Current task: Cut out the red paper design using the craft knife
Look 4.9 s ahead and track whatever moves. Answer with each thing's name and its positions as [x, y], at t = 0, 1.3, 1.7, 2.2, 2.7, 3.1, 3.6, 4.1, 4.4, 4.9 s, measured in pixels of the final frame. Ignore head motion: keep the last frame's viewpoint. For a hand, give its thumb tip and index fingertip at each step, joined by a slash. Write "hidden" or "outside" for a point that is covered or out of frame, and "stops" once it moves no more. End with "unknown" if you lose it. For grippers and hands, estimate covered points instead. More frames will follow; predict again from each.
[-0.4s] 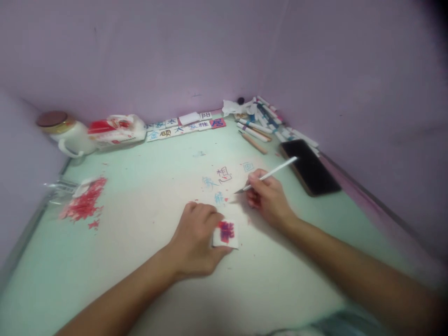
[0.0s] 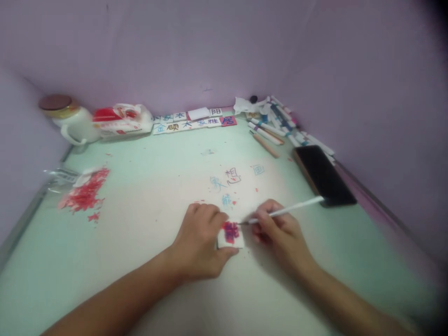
white craft knife: [280, 212] [282, 207] [290, 222] [283, 226] [285, 229] [282, 228] [283, 230] stops
left hand: [236, 245]/[230, 225] [232, 240]/[230, 216] [234, 244]/[233, 222] [234, 242]/[232, 222] [233, 241]/[233, 224] stops
right hand: [257, 207]/[261, 221] [256, 209]/[256, 221] [256, 221]/[255, 229] [248, 224]/[247, 230] [249, 225]/[249, 231] [247, 225]/[246, 231] [246, 224]/[247, 232] [247, 225]/[250, 235] stops

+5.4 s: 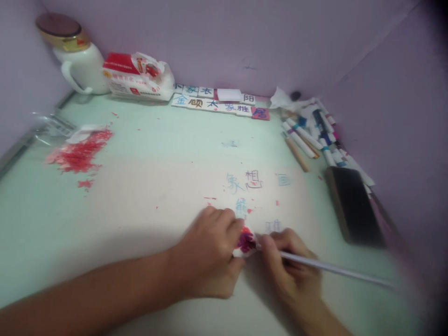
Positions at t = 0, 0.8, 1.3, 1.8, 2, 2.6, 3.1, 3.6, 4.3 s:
white craft knife: [316, 263] [312, 253] [326, 257] [317, 252] [318, 251] [320, 262] [319, 281] [323, 270] [313, 264]
left hand: [240, 253]/[243, 236] [233, 255]/[243, 229] [253, 272]/[227, 245] [246, 268]/[244, 229] [248, 274]/[250, 225] [243, 256]/[242, 231] stops
right hand: [265, 236]/[270, 259] [264, 233]/[270, 258] [276, 232]/[280, 257] [277, 237]/[271, 246] [284, 238]/[275, 248] [272, 245]/[268, 254] [264, 255]/[263, 265] [270, 249]/[268, 259] [263, 243]/[265, 260]

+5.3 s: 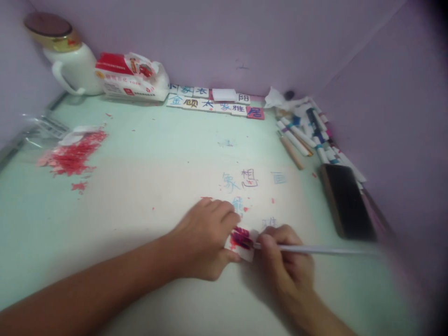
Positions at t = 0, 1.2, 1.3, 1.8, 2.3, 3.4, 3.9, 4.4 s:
white craft knife: [308, 249] [308, 247] [308, 250] [300, 238] [319, 235] [306, 222] [309, 233] [304, 242]
left hand: [239, 254]/[235, 229] [241, 253]/[236, 230] [241, 252]/[236, 230] [241, 253]/[235, 231] [225, 236]/[244, 223] [242, 250]/[246, 221] [243, 249]/[246, 223] [243, 245]/[243, 225]
right hand: [265, 235]/[266, 255] [268, 232]/[267, 252] [264, 234]/[263, 253] [265, 231]/[268, 254] [283, 223]/[278, 239] [268, 223]/[267, 233] [264, 230]/[264, 239] [259, 234]/[262, 243]

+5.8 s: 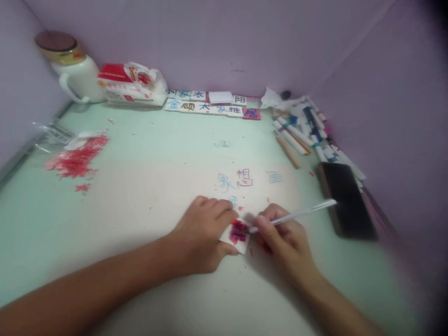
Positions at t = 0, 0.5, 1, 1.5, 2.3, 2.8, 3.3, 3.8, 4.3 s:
white craft knife: [290, 217] [296, 218] [311, 212] [317, 210] [319, 217] [311, 220] [297, 224] stops
small white tile with red and purple design: [237, 234] [236, 235] [229, 223] [229, 238] [235, 235] stops
left hand: [241, 249]/[237, 223] [242, 263]/[238, 217] [234, 246]/[230, 201] [240, 266]/[236, 224] [240, 258]/[234, 216] [232, 254]/[231, 228] [231, 254]/[233, 230] [231, 249]/[235, 230] [233, 248]/[236, 229]
right hand: [257, 214]/[264, 235] [266, 210]/[269, 230] [285, 202]/[284, 219] [293, 199]/[289, 215] [289, 206]/[287, 224] [280, 212]/[277, 230] [259, 221]/[264, 238] [256, 223]/[258, 236] [259, 225]/[261, 239]

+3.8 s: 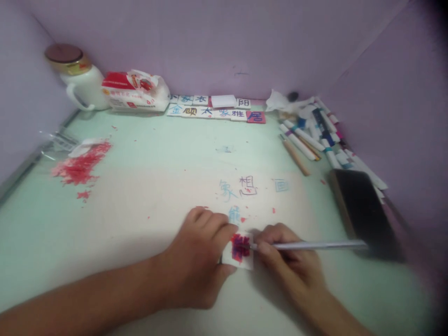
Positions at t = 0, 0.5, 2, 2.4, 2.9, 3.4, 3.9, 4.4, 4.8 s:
white craft knife: [305, 246] [308, 248] [303, 241] [306, 236] [309, 237] [310, 253] [309, 264] [310, 265] [308, 275]
right hand: [259, 240]/[262, 254] [262, 242]/[265, 258] [262, 238]/[266, 255] [268, 231]/[272, 252] [273, 229]/[274, 249] [264, 246]/[263, 259] [260, 254]/[259, 263] [258, 255]/[256, 264] [254, 258]/[254, 267]

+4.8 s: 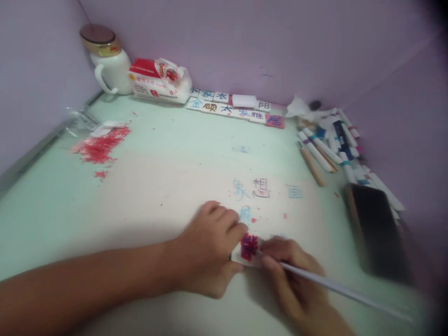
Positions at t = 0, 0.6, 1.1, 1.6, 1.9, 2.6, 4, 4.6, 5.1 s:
white craft knife: [322, 281] [322, 279] [319, 283] [320, 285] [321, 282] [325, 263] [321, 263] [327, 269] [325, 272]
right hand: [265, 257]/[265, 266] [266, 256]/[266, 264] [266, 256]/[264, 263] [266, 257]/[262, 262] [268, 258]/[266, 266] [274, 253]/[277, 264] [267, 251]/[271, 264] [272, 254]/[274, 265] [269, 256]/[270, 265]

